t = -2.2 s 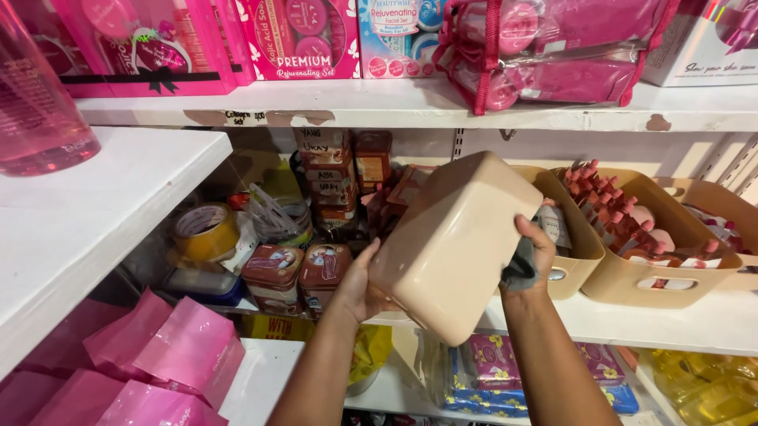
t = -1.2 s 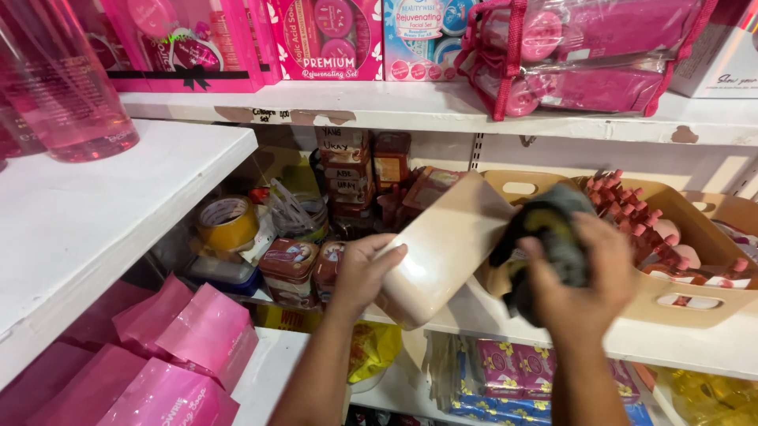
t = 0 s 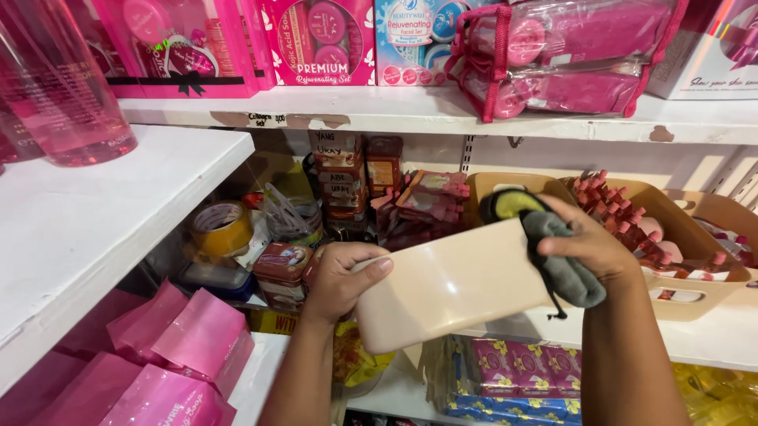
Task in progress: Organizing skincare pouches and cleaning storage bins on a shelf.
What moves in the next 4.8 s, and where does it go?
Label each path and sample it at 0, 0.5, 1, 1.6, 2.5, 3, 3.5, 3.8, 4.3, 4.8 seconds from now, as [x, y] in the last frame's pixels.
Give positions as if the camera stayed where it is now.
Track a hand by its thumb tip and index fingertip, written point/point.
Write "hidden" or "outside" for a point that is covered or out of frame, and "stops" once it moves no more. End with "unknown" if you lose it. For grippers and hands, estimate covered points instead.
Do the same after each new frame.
beige plastic storage bin: [452, 284] [474, 310] [438, 289] [421, 262] [445, 254] [440, 270] [424, 271] [398, 275] [427, 237] [431, 213]
gray and yellow cleaning cloth: [547, 248] [559, 295] [469, 230] [451, 247] [501, 277] [512, 259] [478, 255] [452, 237] [498, 258] [447, 236]
left hand: [386, 262]/[391, 262] [476, 297]/[462, 277] [410, 233]/[415, 229] [400, 222]/[403, 249] [379, 226]/[388, 239] [473, 232]/[433, 235] [419, 228]/[384, 256] [392, 220]/[368, 252] [328, 204]/[351, 210] [336, 217]/[365, 216]
right hand: [549, 233]/[528, 197] [514, 281]/[511, 262] [425, 276]/[434, 224] [442, 247]/[461, 216] [526, 216]/[513, 215] [559, 197]/[542, 214] [473, 219]/[479, 215] [424, 255]/[438, 234] [539, 204]/[526, 204] [401, 272]/[416, 249]

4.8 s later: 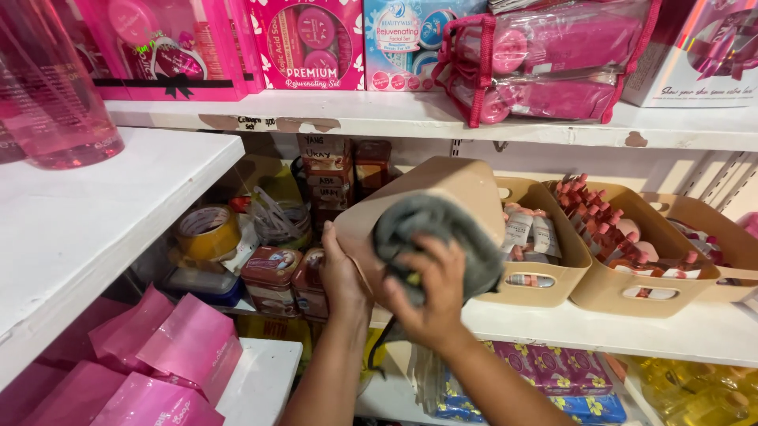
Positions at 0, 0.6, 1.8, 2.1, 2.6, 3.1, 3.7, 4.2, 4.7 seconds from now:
beige plastic storage bin: [420, 219] [414, 218] [415, 241] [416, 270] [412, 302] [421, 303] [420, 307] [402, 306] [403, 312]
gray and yellow cleaning cloth: [436, 243] [426, 251] [456, 278] [449, 276] [476, 307] [492, 314] [487, 322] [490, 347] [484, 369]
left hand: [325, 224]/[354, 222] [319, 228]/[345, 226] [342, 234]/[359, 253] [376, 250]/[368, 284] [450, 318]/[405, 337] [482, 364]/[443, 369] [454, 385]/[438, 374] [378, 377]/[401, 374] [327, 302]/[344, 263]
right hand: [391, 278]/[406, 255] [389, 285]/[409, 264] [462, 241]/[477, 227] [469, 261]/[471, 263] [477, 253]/[483, 265] [518, 260]/[511, 272] [502, 258]/[498, 271] [473, 329]/[447, 292] [454, 346]/[450, 317]

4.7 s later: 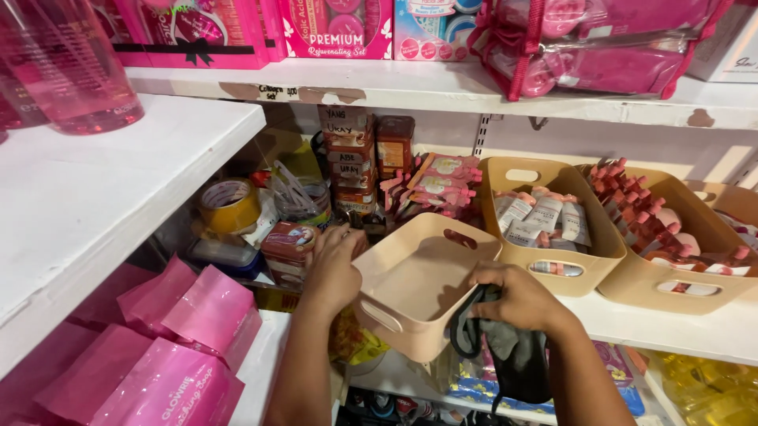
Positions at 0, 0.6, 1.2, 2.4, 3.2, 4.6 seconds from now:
beige plastic storage bin: [420, 284] [420, 279] [429, 286] [405, 288] stops
gray and yellow cleaning cloth: [503, 343] [493, 345] [511, 350] [486, 309] [414, 252] [414, 252]
reddish-brown rectangular tin: [335, 251] [332, 249] [353, 221] [399, 199] [394, 158] [396, 91]
left hand: [345, 270]/[363, 232] [341, 279]/[348, 223] [366, 259]/[346, 185] [411, 233]/[395, 167] [409, 193]/[384, 132] [417, 109]/[402, 89]
right hand: [473, 319]/[470, 290] [468, 316]/[464, 289] [481, 323]/[474, 295] [468, 251]/[466, 237] [406, 204]/[418, 157] [409, 116]/[415, 90]

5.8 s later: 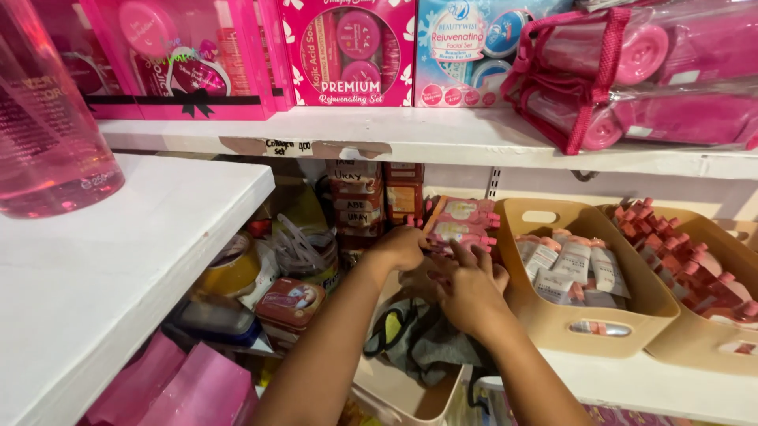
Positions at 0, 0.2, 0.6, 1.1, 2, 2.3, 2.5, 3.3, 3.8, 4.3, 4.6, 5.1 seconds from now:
beige plastic storage bin: [415, 349] [411, 359] [406, 358] [421, 369] [463, 360] [483, 387] [483, 387] [483, 387] [483, 387] [483, 387] [471, 356] [466, 364]
gray and yellow cleaning cloth: [424, 337] [411, 339] [401, 352] [395, 368] [494, 327] [503, 312] [497, 278] [399, 280] [363, 287] [358, 279] [366, 336] [366, 336]
left hand: [419, 254]/[426, 245] [407, 281]/[419, 270] [386, 310]/[406, 295] [390, 294]/[399, 280] [480, 281]/[483, 277] [484, 286]/[467, 259] [489, 319]/[436, 244] [399, 299]/[374, 227] [358, 300]/[360, 268] [373, 315]/[372, 304] [376, 297]/[374, 295] [459, 300]/[454, 275]
right hand: [439, 292]/[435, 264] [431, 334]/[434, 294] [433, 407]/[401, 319] [414, 387]/[414, 347] [495, 336]/[508, 295] [503, 315]/[520, 286] [501, 275]/[519, 245] [401, 305]/[408, 244] [376, 304]/[373, 273] [402, 317]/[387, 296] [435, 308]/[428, 276] [474, 341]/[470, 298]

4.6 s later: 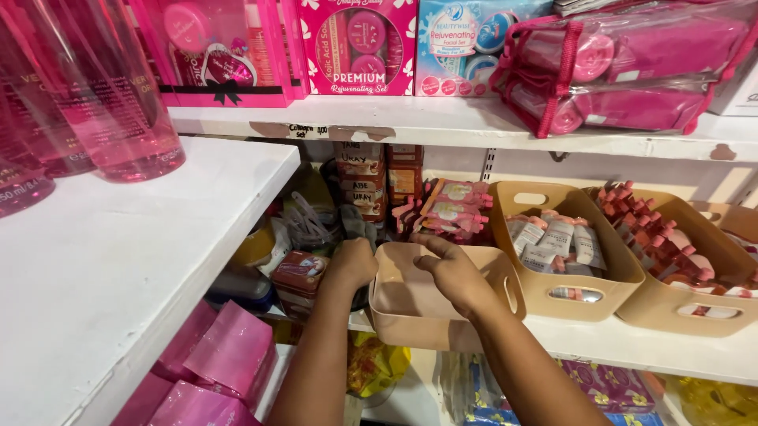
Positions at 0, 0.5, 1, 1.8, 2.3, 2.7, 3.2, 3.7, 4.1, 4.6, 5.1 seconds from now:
gray and yellow cleaning cloth: [353, 227] [353, 227] [353, 227] [344, 249] [351, 227] [440, 218] [549, 256] [638, 242] [612, 245] [529, 250] [521, 262]
pair of pink spouted skincare pouches: [457, 192] [457, 192] [457, 192] [457, 192] [457, 192] [457, 192] [455, 199] [453, 197] [446, 195] [474, 272] [478, 287]
left hand: [370, 258]/[368, 257] [436, 252]/[433, 231] [467, 264]/[467, 232] [385, 258]/[378, 246] [359, 257]/[368, 244] [459, 255]/[479, 242] [461, 224]/[468, 209] [460, 229]/[465, 216] [453, 178]/[457, 187] [469, 245]/[501, 236] [463, 256]/[495, 249]
right hand: [418, 261]/[414, 237] [447, 284]/[447, 252] [491, 283]/[498, 242] [452, 294]/[456, 255] [465, 288]/[470, 249] [507, 242]/[482, 225] [561, 239]/[562, 232] [617, 245]/[655, 222] [590, 245]/[620, 228] [501, 268]/[518, 235] [509, 264]/[523, 238]

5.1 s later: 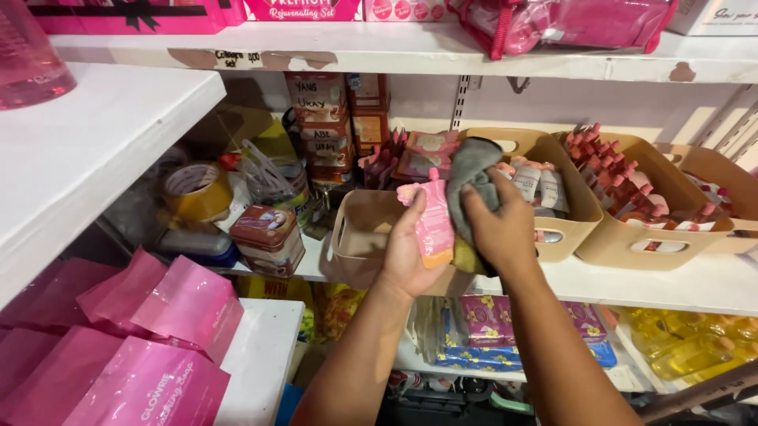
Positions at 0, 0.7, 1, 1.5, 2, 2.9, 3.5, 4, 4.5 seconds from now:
gray and yellow cleaning cloth: [476, 195] [475, 207] [517, 193] [529, 257] [476, 196] [479, 206] [485, 212] [468, 202] [532, 167]
pair of pink spouted skincare pouches: [432, 220] [436, 174] [498, 160] [506, 190] [503, 162] [474, 172] [496, 171] [468, 174] [426, 188]
left hand: [419, 191]/[449, 182] [428, 176]/[467, 160] [427, 171]/[497, 163] [451, 188]/[482, 180] [434, 204]/[467, 191] [439, 192]/[457, 182] [443, 182]/[468, 185] [419, 176]/[454, 181] [400, 181]/[414, 178]
right hand: [461, 195]/[477, 170] [456, 212]/[469, 179] [468, 213]/[494, 183] [549, 206]/[563, 153] [443, 212]/[460, 181] [454, 215]/[464, 195] [448, 214]/[454, 193] [444, 212]/[448, 188] [514, 165]/[525, 146]

